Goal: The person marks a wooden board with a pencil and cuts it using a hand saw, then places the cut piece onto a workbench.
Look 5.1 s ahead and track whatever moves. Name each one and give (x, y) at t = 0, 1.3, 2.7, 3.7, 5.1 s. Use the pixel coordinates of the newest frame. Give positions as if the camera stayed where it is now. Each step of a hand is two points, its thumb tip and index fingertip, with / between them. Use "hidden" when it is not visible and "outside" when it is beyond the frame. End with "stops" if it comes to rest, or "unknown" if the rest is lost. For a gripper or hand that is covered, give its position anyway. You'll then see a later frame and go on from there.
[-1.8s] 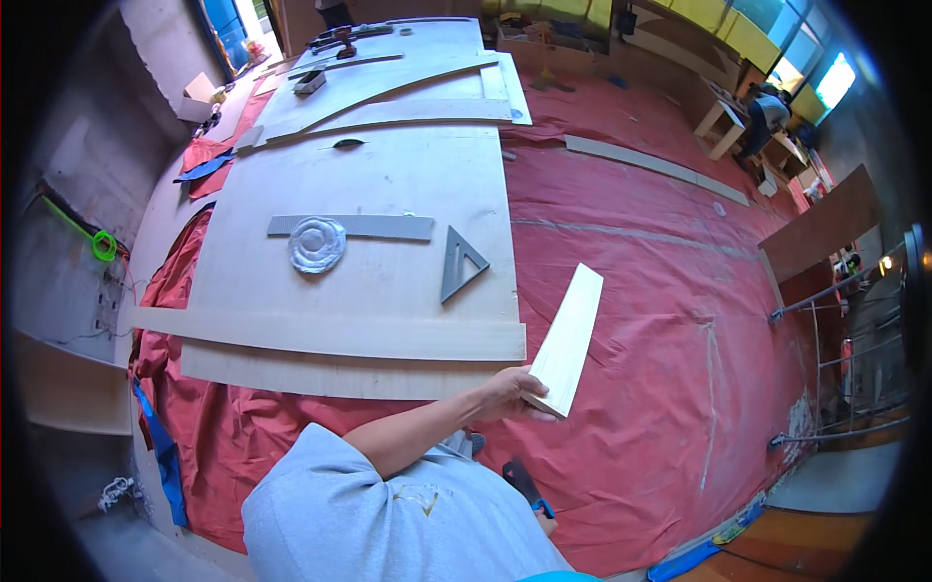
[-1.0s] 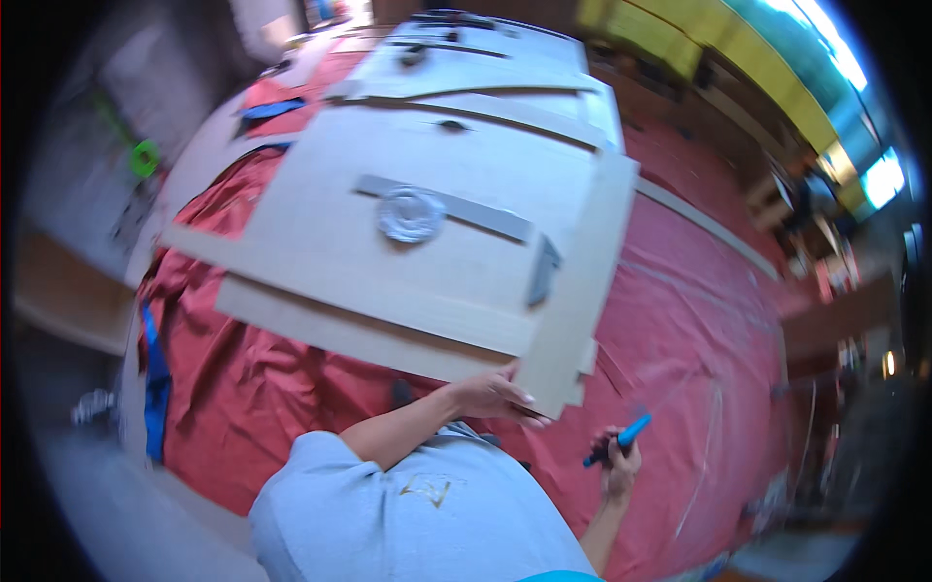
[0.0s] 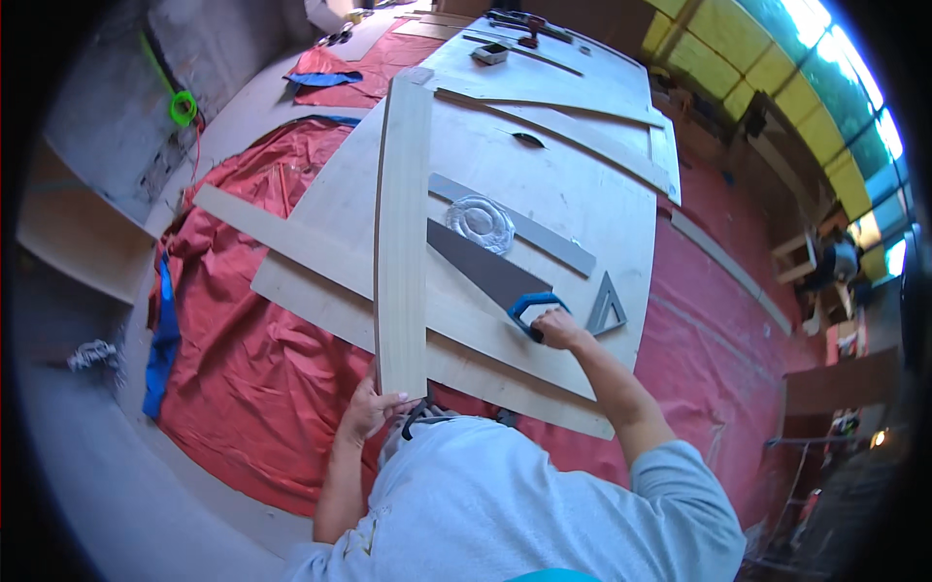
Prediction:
short wooden board: (402, 233) (569, 361) (561, 372) stops
left hand: (406, 399)/(395, 350) (407, 348)/(438, 323) (450, 351)/(471, 321) (515, 482)/(508, 470) (650, 446)/(642, 446)
right hand: (545, 337)/(538, 332) (615, 403)/(620, 400) (573, 398)/(583, 376) (574, 525)/(553, 526) (668, 498)/(661, 499)

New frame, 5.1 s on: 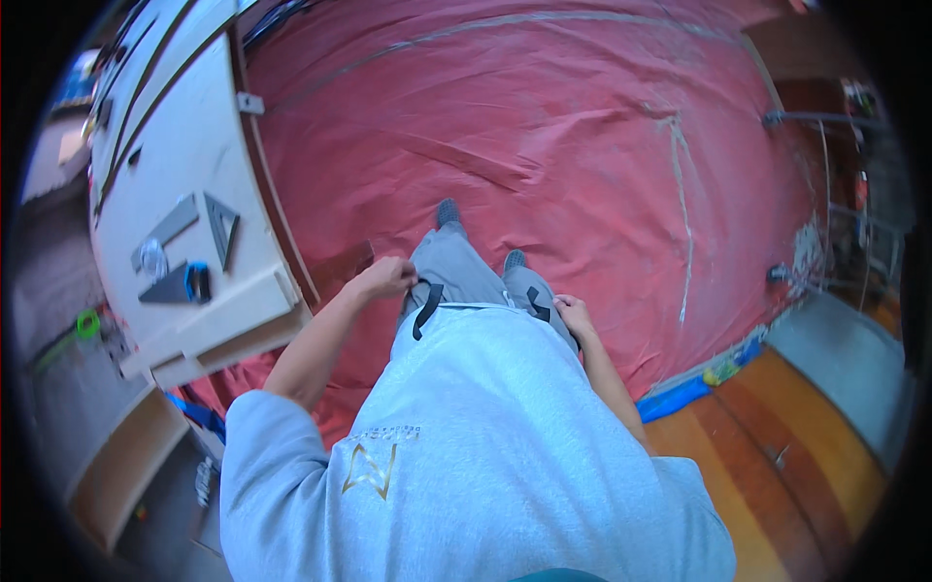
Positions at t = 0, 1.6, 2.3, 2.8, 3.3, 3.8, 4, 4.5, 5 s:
short wooden board: (227, 319) (227, 319) (227, 319) (227, 319) (219, 320) (255, 292) (253, 291) (248, 294) (246, 297)
pencil: hidden hidden hidden hidden (267, 313) (360, 284) (357, 269) (345, 266) (317, 273)
left hand: (415, 280)/(414, 280) (362, 439)/(364, 427) (318, 421)/(322, 421) (239, 386)/(245, 385) (238, 349)/(215, 313) (229, 326)/(222, 298) (232, 324)/(225, 296) (217, 333)/(204, 302) (223, 328)/(217, 297)
right hand: (554, 298)/(554, 297) (428, 385)/(448, 381) (349, 358)/(369, 353) (292, 361)/(301, 344) (274, 322)/(275, 313) (342, 282)/(346, 281) (341, 269)/(345, 269) (329, 265)/(337, 264) (301, 278)/(314, 269)

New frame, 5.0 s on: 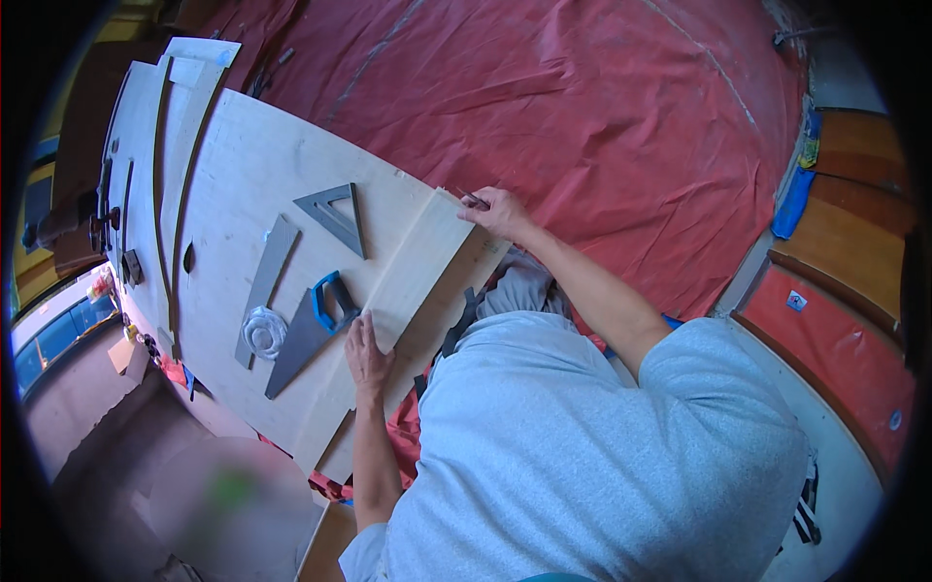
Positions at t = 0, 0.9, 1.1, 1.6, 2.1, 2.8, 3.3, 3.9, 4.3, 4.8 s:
short wooden board: (400, 295) (400, 294) (400, 296) (397, 296) (397, 298) (394, 306) (402, 309) (401, 288) (401, 277) (406, 276)
pencil: (473, 199) (469, 217) (470, 217) (469, 213) (491, 226) hidden hidden (324, 381) (319, 377) (318, 372)
left hand: (389, 350)/(366, 311) (387, 352)/(367, 306) (386, 351)/(367, 306) (388, 352)/(365, 307) (386, 352)/(362, 304) (390, 343)/(370, 301) (403, 316)/(382, 282) (397, 267)/(385, 250) (399, 265)/(386, 246) (409, 267)/(395, 247)
right hand: (460, 212)/(466, 202) (457, 222)/(460, 210) (457, 223)/(462, 210) (456, 221)/(461, 208) (477, 236)/(480, 221) (489, 221)/(492, 200) (362, 222)/(354, 221) (317, 386)/(324, 376) (313, 379)/(322, 376) (311, 371)/(319, 374)

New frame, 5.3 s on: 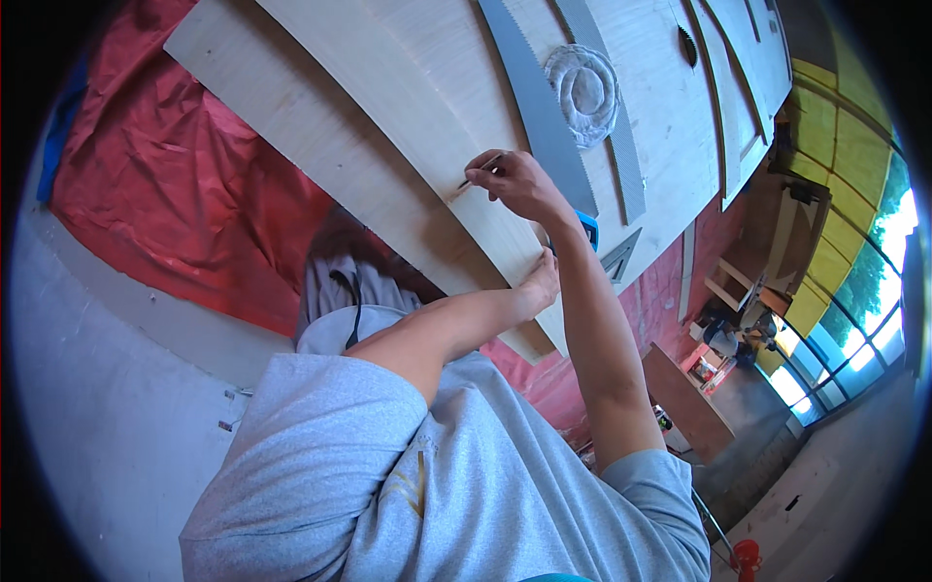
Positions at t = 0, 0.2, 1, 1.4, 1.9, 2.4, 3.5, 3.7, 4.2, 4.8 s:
short wooden board: (521, 262) (521, 260) (524, 263) (487, 238) (517, 81) (508, 95) (508, 95) (508, 95) (507, 118) (555, 102)
long wooden board: (446, 169) (446, 169) (446, 169) (446, 169) (432, 144) (451, 177) (527, 296) (523, 292) (498, 268) (498, 268)
hand saw with blue handle: (546, 124) (546, 124) (546, 124) (546, 124) (546, 124) (546, 124) (546, 124) (546, 124) (546, 124) (534, 147)
pencil: (479, 172) (463, 177) (601, 177) (599, 348) (553, 269) (541, 261) (591, 364) (590, 360) (594, 267) (590, 249)
left hand: (537, 294)/(550, 277) (537, 296)/(552, 277) (537, 293)/(559, 280) (478, 253)/(528, 249) (477, 70)/(544, 70) (402, 174)/(477, 143) (521, 318)/(560, 305) (530, 322)/(567, 309) (455, 207)/(488, 167) (450, 137)/(494, 74)
right hand: (470, 171)/(472, 177) (451, 185)/(455, 187) (588, 175)/(589, 169) (624, 340)/(626, 330) (504, 281)/(547, 260) (504, 285)/(535, 259) (568, 359)/(589, 355) (576, 352)/(587, 348) (577, 276)/(578, 263) (532, 234)/(540, 226)

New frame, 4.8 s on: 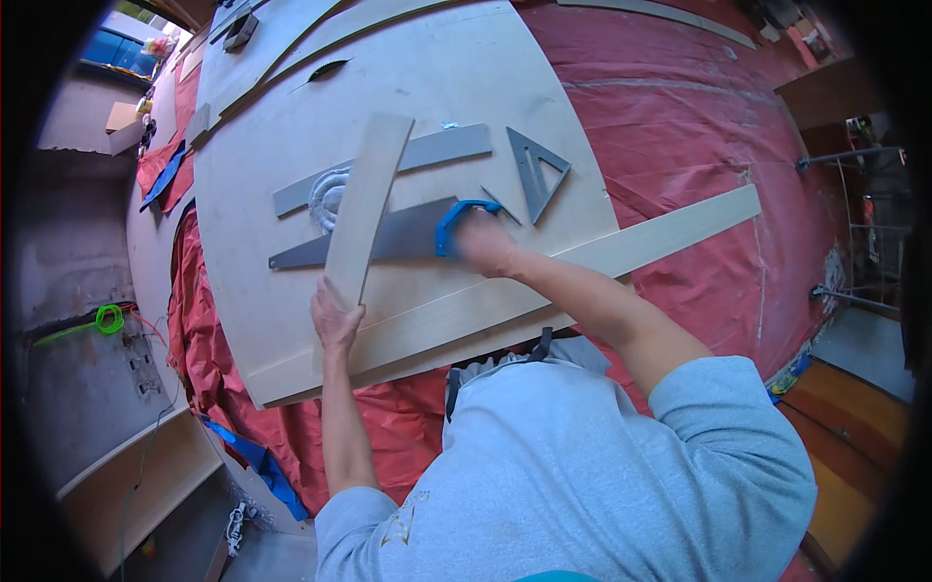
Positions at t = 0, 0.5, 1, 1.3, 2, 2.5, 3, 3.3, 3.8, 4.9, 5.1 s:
short wooden board: (361, 215) (256, 219) (422, 187) stops
long wooden board: (507, 295) (507, 295) (507, 295) (507, 295) (567, 257) (559, 264) stops
hand saw with blue handle: (398, 236) (420, 238) (727, 244) (751, 264) (675, 280) (653, 284) (648, 289) (647, 292) (663, 323) (640, 291) (656, 338)
left hand: (359, 307)/(318, 276) (292, 294)/(243, 277) (392, 245)/(377, 204) (511, 254)/(495, 213) (587, 288)/(600, 250) (602, 253)/(598, 243) stops
right hand: (476, 255)/(474, 245) (526, 284)/(521, 279) (712, 351)/(712, 344) (731, 351)/(739, 339) (692, 352)/(697, 345) (670, 357)/(680, 349) (664, 367)/(674, 355) (663, 370)/(672, 361) (686, 416)/(693, 407) (664, 358)/(665, 364) (686, 427)/(690, 431)

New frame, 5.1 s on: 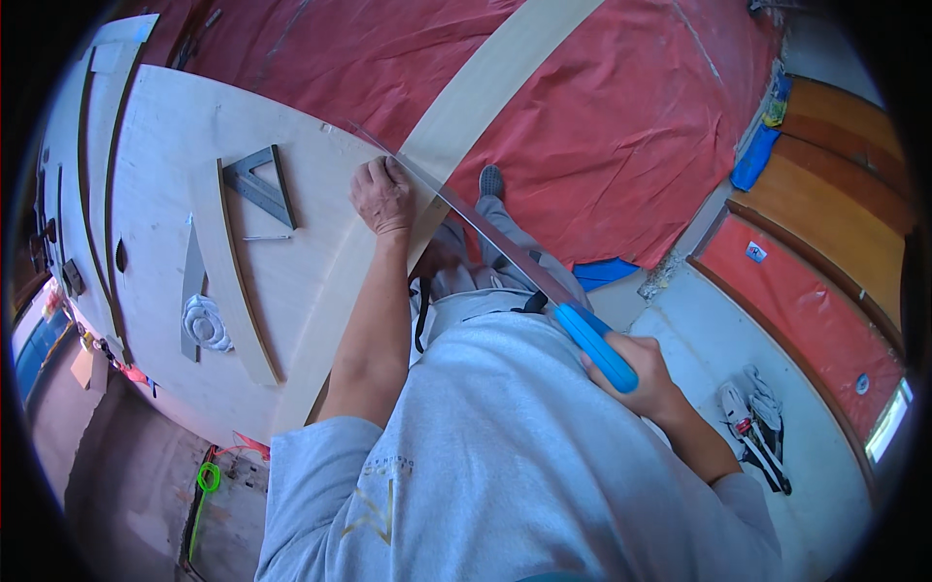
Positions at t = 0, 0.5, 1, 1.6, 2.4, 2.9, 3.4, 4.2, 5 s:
hand saw with blue handle: (492, 242) (395, 159) (463, 215) (504, 244) (503, 250) (415, 166) (406, 154) (382, 137) (392, 148)
right hand: (581, 355)/(592, 354) (464, 226)/(476, 227) (538, 304)/(549, 307) (605, 371)/(607, 363) (600, 367)/(602, 364) (475, 248)/(486, 243) (470, 231)/(482, 233) (441, 203)/(451, 203) (457, 221)/(468, 221)

